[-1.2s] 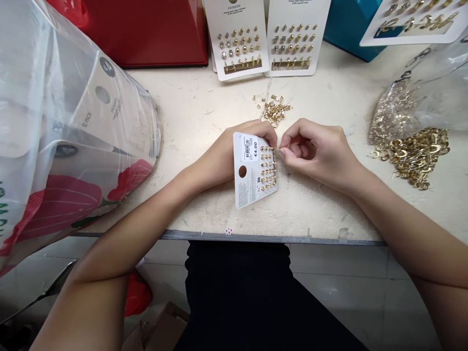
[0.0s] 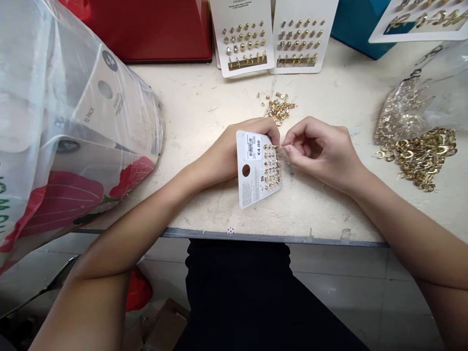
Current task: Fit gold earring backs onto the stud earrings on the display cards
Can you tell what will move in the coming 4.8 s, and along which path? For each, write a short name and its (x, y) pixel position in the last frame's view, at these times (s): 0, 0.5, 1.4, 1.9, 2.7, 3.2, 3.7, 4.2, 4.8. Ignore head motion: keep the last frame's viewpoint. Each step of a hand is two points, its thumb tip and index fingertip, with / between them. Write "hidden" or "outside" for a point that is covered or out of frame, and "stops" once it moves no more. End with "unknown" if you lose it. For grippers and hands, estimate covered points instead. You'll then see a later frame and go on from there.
white earring display card: (259, 168) (260, 172) (259, 173) (262, 172) (266, 149) (416, 58) hidden outside (353, 88)
left hand: (274, 154)/(274, 154) (279, 152)/(273, 151) (285, 149)/(275, 144) (289, 149)/(272, 144) (280, 131)/(263, 123) (290, 125)/(284, 102) (407, 147)/(427, 138) (340, 175)/(343, 182) (272, 129)/(286, 128)
right hand: (283, 152)/(287, 148) (283, 150)/(286, 150) (283, 150)/(287, 151) (283, 150)/(285, 153) (288, 176)/(278, 126) (350, 114)/(328, 80) unknown

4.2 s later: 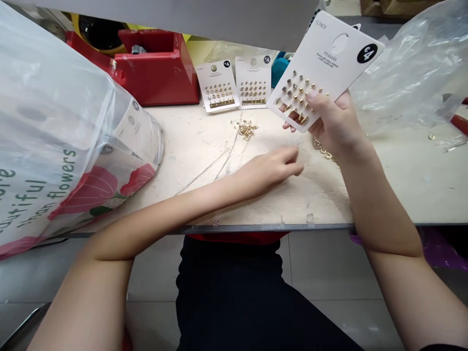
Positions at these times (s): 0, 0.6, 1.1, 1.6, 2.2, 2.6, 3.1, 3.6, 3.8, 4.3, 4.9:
white earring display card: (324, 72) (270, 114) (264, 115) (256, 115) (232, 145) (233, 165) (227, 156) (220, 151) (220, 157) (226, 160) (230, 162)
left hand: (288, 168)/(294, 174) (236, 140)/(243, 138) (236, 140)/(237, 141) (235, 140)/(237, 141) (243, 143)/(236, 137) (237, 150)/(235, 148) (233, 131)/(228, 136) (232, 134)/(231, 136) (233, 141)/(235, 143) (244, 148)/(238, 146) (248, 149)/(236, 140)
right hand: (299, 95)/(299, 81) (254, 148)/(250, 123) (251, 156)/(252, 117) (247, 158)/(248, 122) (249, 171)/(229, 140) (259, 141)/(255, 124) (260, 134)/(255, 138) (257, 134)/(254, 139) (259, 139)/(259, 143) (245, 149)/(249, 150) (244, 150)/(249, 150)

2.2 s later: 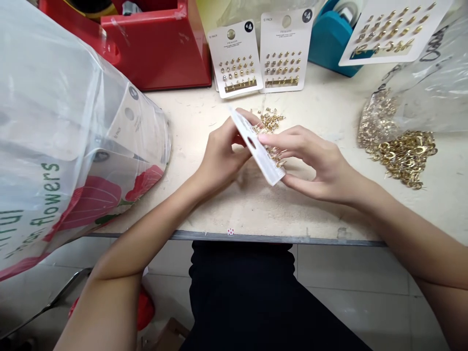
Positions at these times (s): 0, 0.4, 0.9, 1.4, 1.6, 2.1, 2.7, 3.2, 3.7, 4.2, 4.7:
white earring display card: (257, 146) (253, 166) (249, 158) (242, 156) (243, 165) (248, 165) (252, 167) (257, 171) stops
left hand: (271, 144)/(261, 133) (258, 149)/(257, 146) (259, 127)/(251, 132) (262, 136)/(255, 134) (265, 148)/(262, 144) (276, 153)/(262, 146) (280, 154)/(260, 137) (281, 153)/(259, 142) (280, 151)/(257, 143) (282, 158)/(258, 145) (282, 159)/(258, 147)
right hand: (276, 179)/(256, 142) (291, 139)/(287, 116) (287, 127)/(279, 131) (283, 126)/(278, 132) (286, 133)/(285, 138) (272, 150)/(277, 151) (270, 151)/(275, 150) (271, 156)/(274, 154) (274, 156)/(273, 154) (274, 156)/(275, 156) (275, 156)/(272, 160)

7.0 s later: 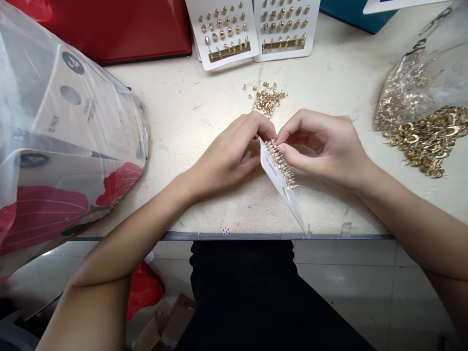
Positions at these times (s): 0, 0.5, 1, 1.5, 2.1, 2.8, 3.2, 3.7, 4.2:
white earring display card: (281, 178) (260, 168) (251, 161) (256, 164) (247, 160) (246, 161) stops
left hand: (270, 156)/(273, 146) (276, 142)/(261, 131) (288, 149)/(256, 147) (287, 165)/(259, 151) (282, 150)/(263, 146) (262, 180)/(258, 149) (261, 168)/(260, 138) (274, 173)/(262, 145) (259, 174)/(252, 146)
right hand: (277, 151)/(280, 151) (277, 147)/(283, 147) (278, 143)/(285, 145) (278, 144)/(279, 148) (282, 142)/(278, 145) (280, 143)/(268, 153) (288, 145)/(270, 149) (291, 143)/(278, 150) (334, 99)/(334, 102)

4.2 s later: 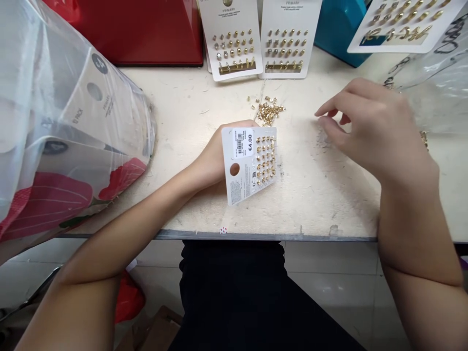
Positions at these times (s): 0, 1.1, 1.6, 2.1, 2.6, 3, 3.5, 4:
left hand: (265, 172)/(255, 150) (284, 173)/(260, 150) (279, 176)/(260, 153) (277, 175)/(257, 152) (278, 176)/(259, 151) (282, 173)/(258, 151) (284, 175)/(259, 155) (280, 174)/(260, 152)
right hand: (324, 116)/(324, 118) (281, 151)/(286, 152) (276, 153)/(282, 155) (279, 151)/(284, 152) (279, 150)/(284, 153) (279, 151)/(283, 152) (277, 153)/(277, 155) (282, 151)/(283, 154)

